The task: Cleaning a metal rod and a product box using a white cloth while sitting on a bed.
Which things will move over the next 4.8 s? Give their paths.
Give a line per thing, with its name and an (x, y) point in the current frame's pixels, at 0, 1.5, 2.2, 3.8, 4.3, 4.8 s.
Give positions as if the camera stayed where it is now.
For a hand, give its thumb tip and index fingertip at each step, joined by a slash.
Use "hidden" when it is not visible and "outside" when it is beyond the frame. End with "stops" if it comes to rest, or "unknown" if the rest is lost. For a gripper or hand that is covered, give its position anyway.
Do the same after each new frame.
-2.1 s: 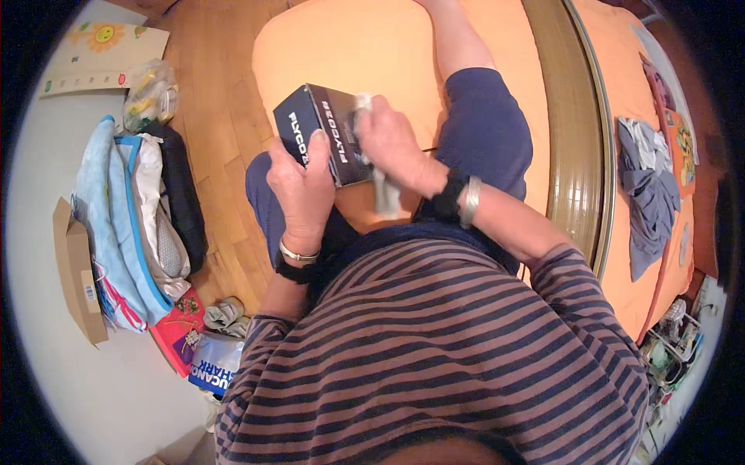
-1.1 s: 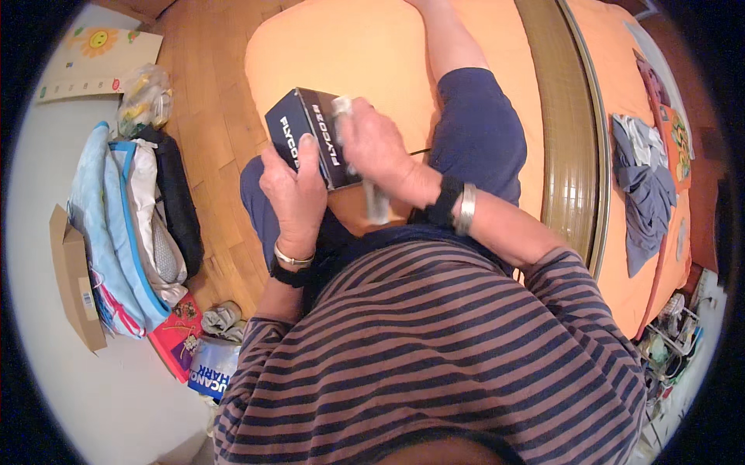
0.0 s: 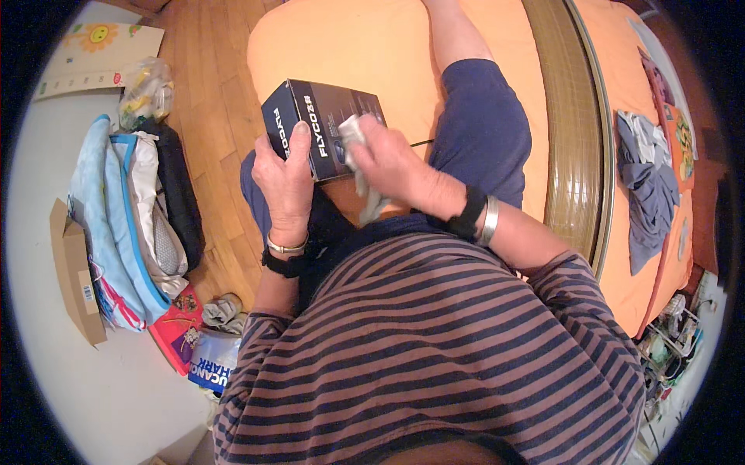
white cloth: (359, 165) (382, 147) (395, 157) (348, 170) (348, 157) (338, 147)
right hand: (353, 142)/(360, 136) (386, 151)/(395, 141) (388, 146)/(398, 139) (349, 138)/(361, 132) (343, 113)/(353, 110) (326, 98)/(338, 93)

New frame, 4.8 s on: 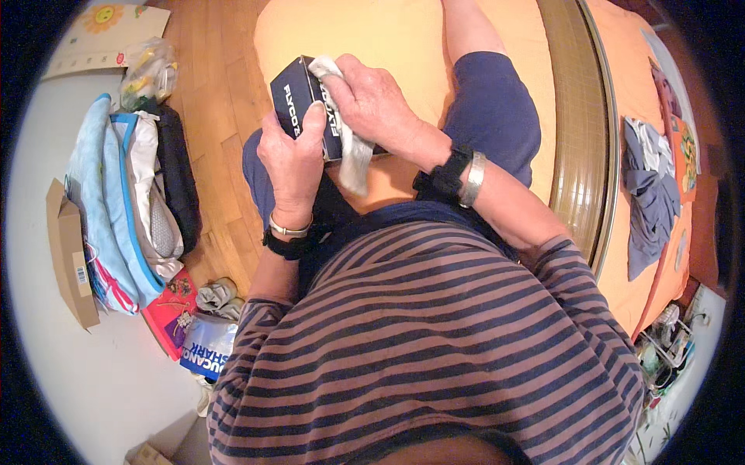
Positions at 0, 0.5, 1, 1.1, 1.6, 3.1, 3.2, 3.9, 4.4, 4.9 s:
dark blue Flyco product box: (314, 107) (317, 109) (340, 114) (346, 116) (352, 117) (347, 112) stops
white cloth: (346, 130) (350, 130) (384, 122) (405, 126) (404, 122) (389, 121) (393, 121) (378, 121) stops
left hand: (318, 105)/(302, 113) (318, 108)/(298, 114) (347, 117)/(311, 108) (350, 120)/(314, 110) (355, 124)/(313, 108) (351, 118)/(311, 103) (352, 119)/(311, 104) (357, 122)/(315, 103) stops
right hand: (337, 80)/(349, 76) (341, 92)/(346, 90) (382, 87)/(387, 81) (398, 87)/(403, 94) (400, 79)/(405, 88) (381, 86)/(380, 75) (384, 84)/(383, 76) (370, 76)/(378, 80) (365, 79)/(372, 84) (367, 80)/(375, 86)

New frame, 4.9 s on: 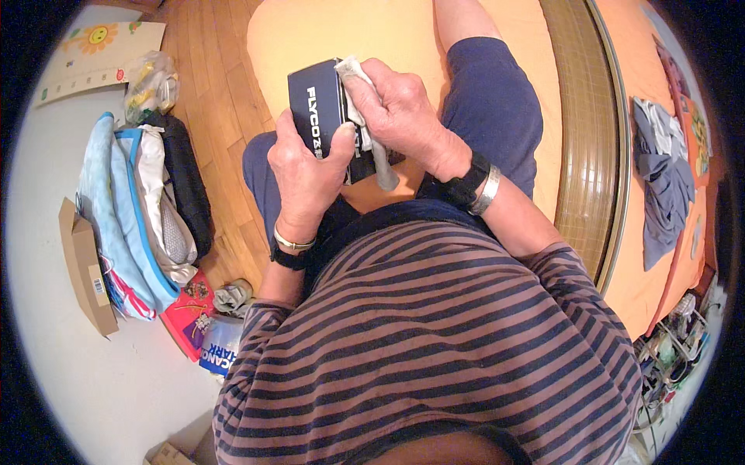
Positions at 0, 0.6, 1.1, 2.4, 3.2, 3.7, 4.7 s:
white cloth: (363, 123) (388, 117) (392, 115) (380, 109) (380, 110) (380, 114) (374, 115)
right hand: (352, 80)/(362, 85) (374, 68)/(382, 71) (375, 67)/(380, 65) (365, 53)/(368, 62) (369, 57)/(369, 64) (373, 62)/(374, 78) (364, 59)/(356, 78)

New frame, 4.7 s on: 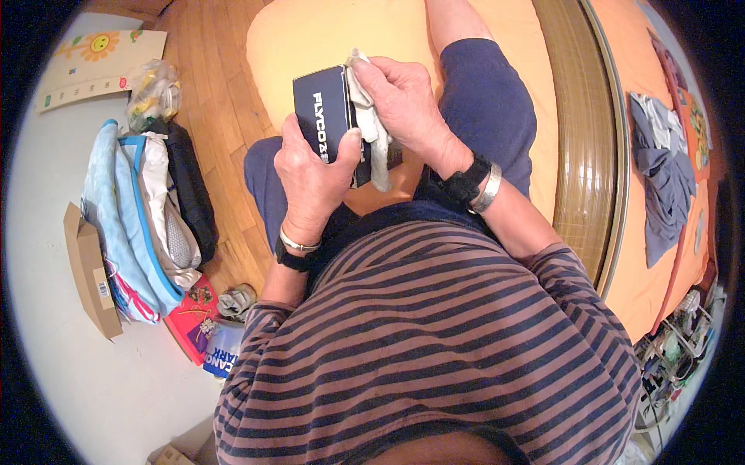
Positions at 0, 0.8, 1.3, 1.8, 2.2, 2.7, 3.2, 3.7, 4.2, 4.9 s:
white cloth: (369, 119) (388, 118) (394, 117) (394, 118) (397, 119) (390, 117) stops
right hand: (357, 64)/(351, 82) (375, 68)/(379, 89) (376, 71)/(370, 86) (375, 70)/(368, 84) (380, 73)/(377, 87) (374, 73)/(369, 76) (371, 73)/(364, 75) (374, 73)/(365, 77) stops

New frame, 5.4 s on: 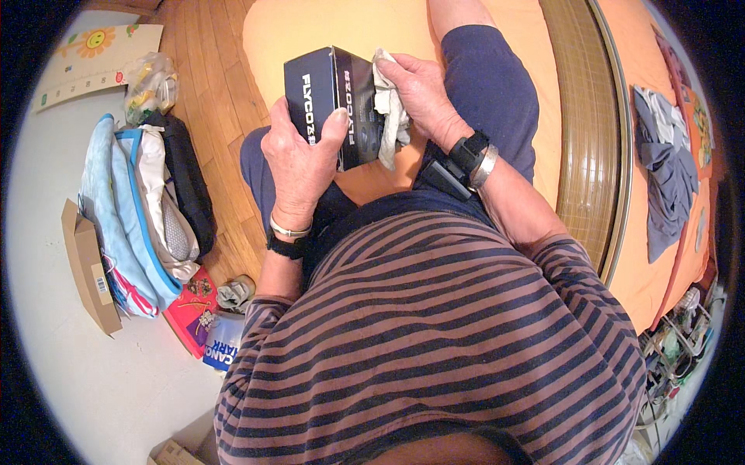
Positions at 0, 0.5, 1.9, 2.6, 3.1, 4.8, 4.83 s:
dark blue Flyco product box: (334, 105) (333, 105) (329, 104) (327, 104) (325, 103) (314, 100) (318, 99)
white cloth: (391, 107) (391, 108) (389, 108) (390, 108) (392, 108) (344, 120) (356, 119)
left hand: (342, 112)/(301, 98) (342, 110)/(300, 98) (335, 106)/(299, 98) (326, 104)/(296, 97) (317, 104)/(292, 98) stops
right hand: (380, 56)/(370, 71) (380, 60)/(370, 71) (383, 62)/(374, 74) (382, 65)/(374, 72) (383, 64)/(374, 70) (338, 75)/(339, 66) (348, 67)/(349, 61)

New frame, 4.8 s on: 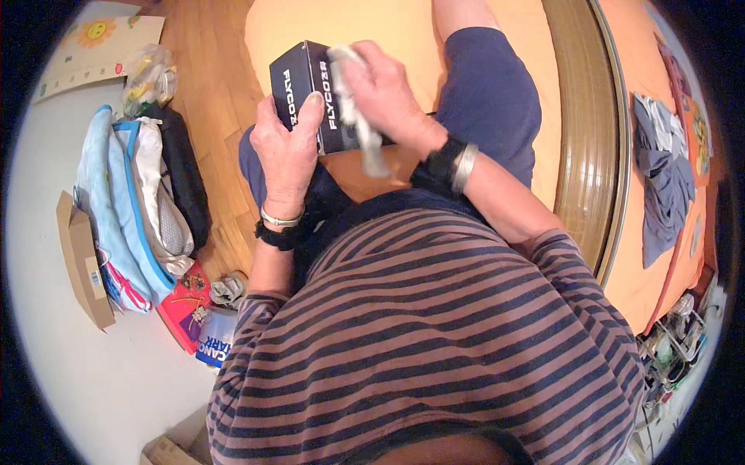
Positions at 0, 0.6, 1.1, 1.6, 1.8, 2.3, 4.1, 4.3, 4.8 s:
dark blue Flyco product box: (320, 95) (344, 99) (361, 117) (362, 119) (342, 121) (322, 111) (323, 98) (317, 102) (317, 103)
white cloth: (356, 116) (391, 91) (422, 110) (422, 118) (371, 105) (336, 96) (290, 128) (338, 100) (375, 102)
left hand: (317, 97)/(296, 97) (349, 104)/(307, 96) (368, 139)/(323, 107) (364, 147)/(321, 112) (352, 140)/(311, 111) (329, 114)/(302, 109) (259, 104)/(280, 101) (260, 101)/(280, 98) (280, 98)/(297, 106)
right hand: (350, 65)/(352, 59) (369, 38)/(369, 53) (370, 70)/(379, 76) (375, 73)/(388, 85) (360, 54)/(360, 70) (338, 47)/(332, 49) (311, 142)/(285, 123) (350, 114)/(336, 85) (379, 83)/(378, 69)

